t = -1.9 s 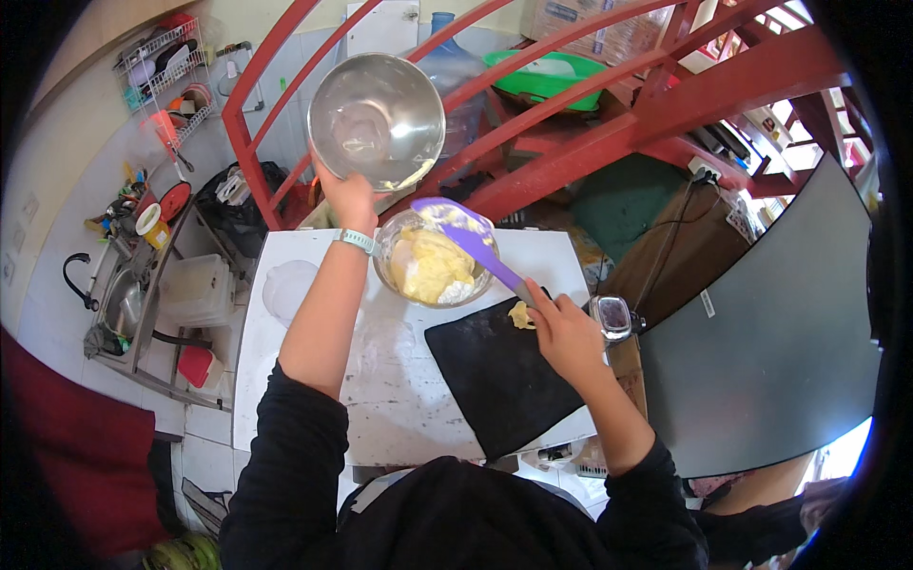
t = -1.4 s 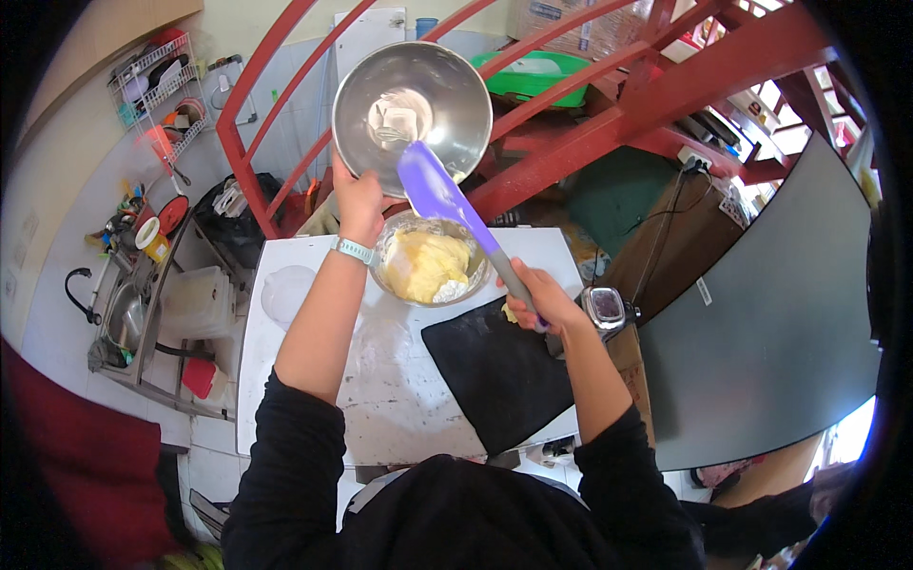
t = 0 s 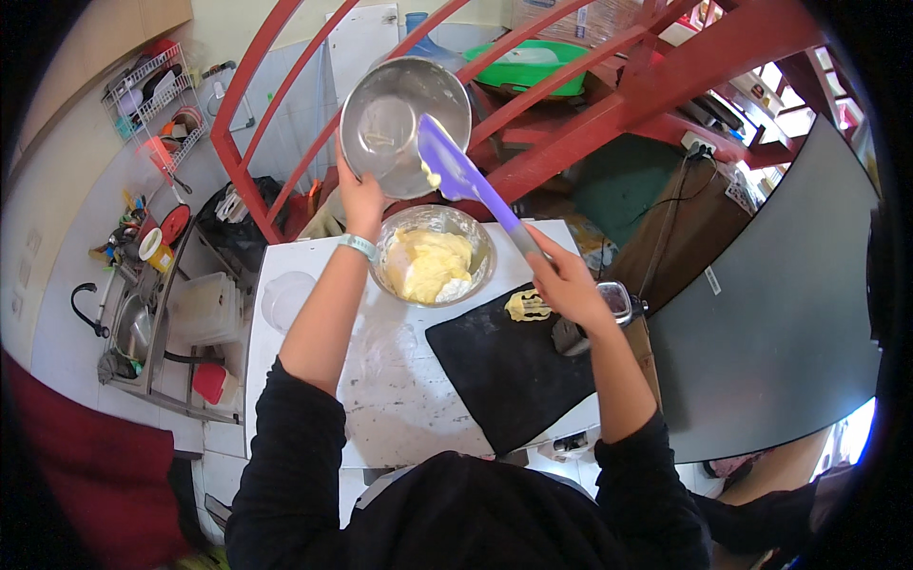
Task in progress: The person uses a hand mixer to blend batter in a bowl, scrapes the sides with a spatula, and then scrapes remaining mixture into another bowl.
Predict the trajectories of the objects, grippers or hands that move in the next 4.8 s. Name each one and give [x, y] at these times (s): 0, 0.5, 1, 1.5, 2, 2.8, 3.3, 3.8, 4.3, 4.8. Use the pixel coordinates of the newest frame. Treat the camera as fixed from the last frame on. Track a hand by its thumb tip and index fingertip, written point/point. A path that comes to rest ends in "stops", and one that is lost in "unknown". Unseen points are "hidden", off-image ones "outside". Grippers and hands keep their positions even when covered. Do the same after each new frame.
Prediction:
stainless steel mixing bowl: [405, 127] [372, 123] [426, 120] [359, 115] [405, 141] [436, 145] [432, 153] [425, 125] [392, 119] [369, 111]
purple spatula with gray handle: [482, 192] [457, 235] [481, 184] [464, 238] [483, 162] [479, 138] [481, 190] [481, 163] [481, 177] [445, 240]
left hand: [371, 174]/[344, 134] [350, 180]/[315, 146] [377, 165]/[352, 118] [330, 165]/[294, 129] [368, 189]/[342, 148] [372, 193]/[357, 141] [373, 190]/[363, 128] [374, 182]/[343, 131] [359, 166]/[333, 146] [334, 166]/[310, 152]
right hand: [527, 262]/[519, 234] [525, 294]/[510, 254] [545, 219]/[538, 204] [531, 272]/[521, 250] [549, 213]/[541, 180] [564, 176]/[547, 145] [569, 206]/[538, 183] [550, 212]/[543, 179] [535, 241]/[520, 222] [506, 315]/[491, 277]

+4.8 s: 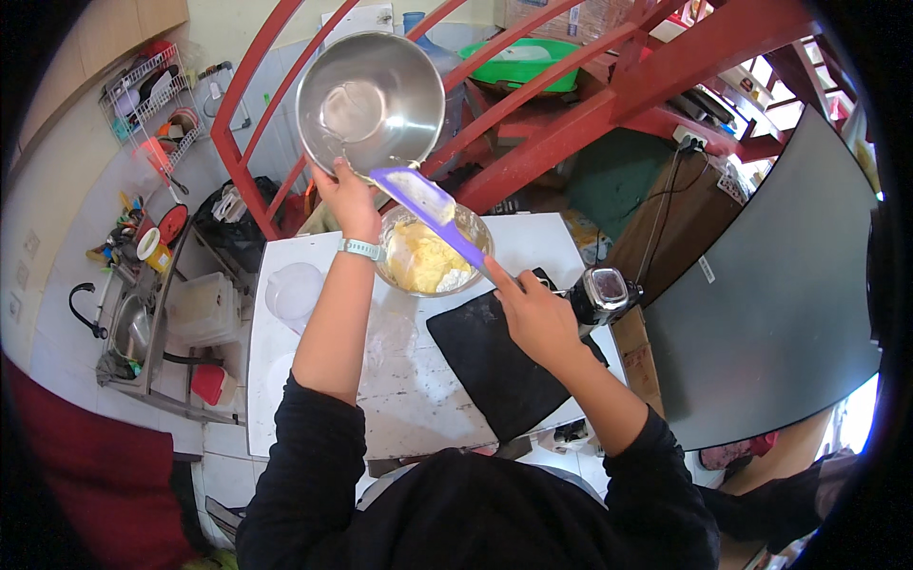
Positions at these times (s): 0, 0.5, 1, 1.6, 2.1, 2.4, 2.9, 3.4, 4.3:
stainless steel mixing bowl: [371, 105] [403, 117] [370, 115] [431, 128] [379, 132] [378, 132] [440, 131] [331, 105] [177, 285]
purple spatula with gray handle: [447, 228] [487, 160] [474, 240] [466, 222] [472, 205] [436, 239] [493, 203] [450, 252] [514, 241]
left hand: [337, 159]/[313, 145] [357, 169]/[331, 152] [338, 167]/[308, 153] [379, 173]/[372, 158] [350, 163]/[341, 151] [345, 173]/[321, 163] [383, 164]/[364, 142] [309, 155]/[285, 144] [158, 342]/[149, 325]
right hand: [507, 301]/[492, 263] [525, 214]/[517, 226] [531, 282]/[534, 303] [514, 273]/[505, 263] [530, 274]/[526, 243] [498, 305]/[488, 268] [549, 243]/[546, 227] [490, 303]/[491, 281] [558, 311]/[541, 291]

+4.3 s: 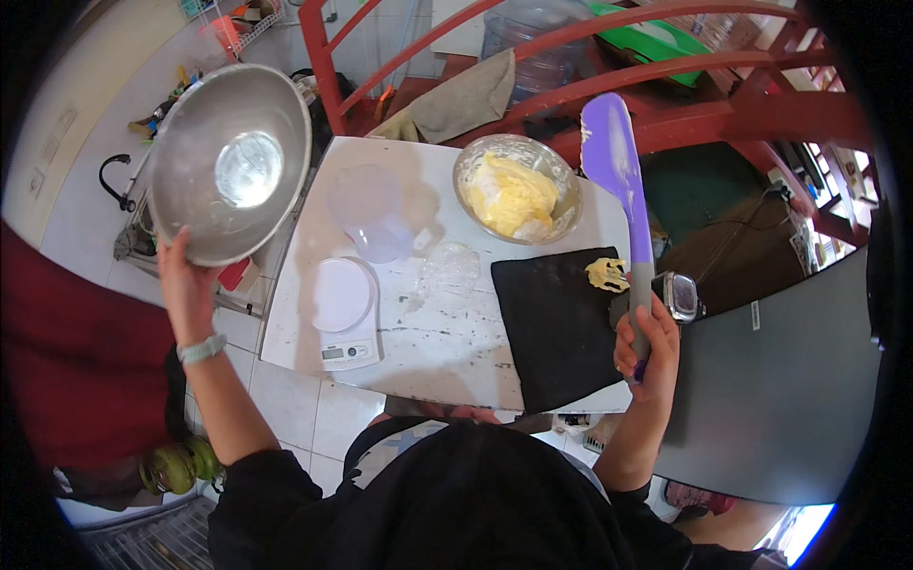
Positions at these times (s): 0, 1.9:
stainless steel mixing bowl: [230, 164] [360, 147]
purple spatula with gray handle: [633, 221] [391, 167]
left hand: [189, 226]/[182, 206] [507, 236]/[477, 226]
right hand: [646, 307]/[631, 279] [662, 351]/[698, 326]

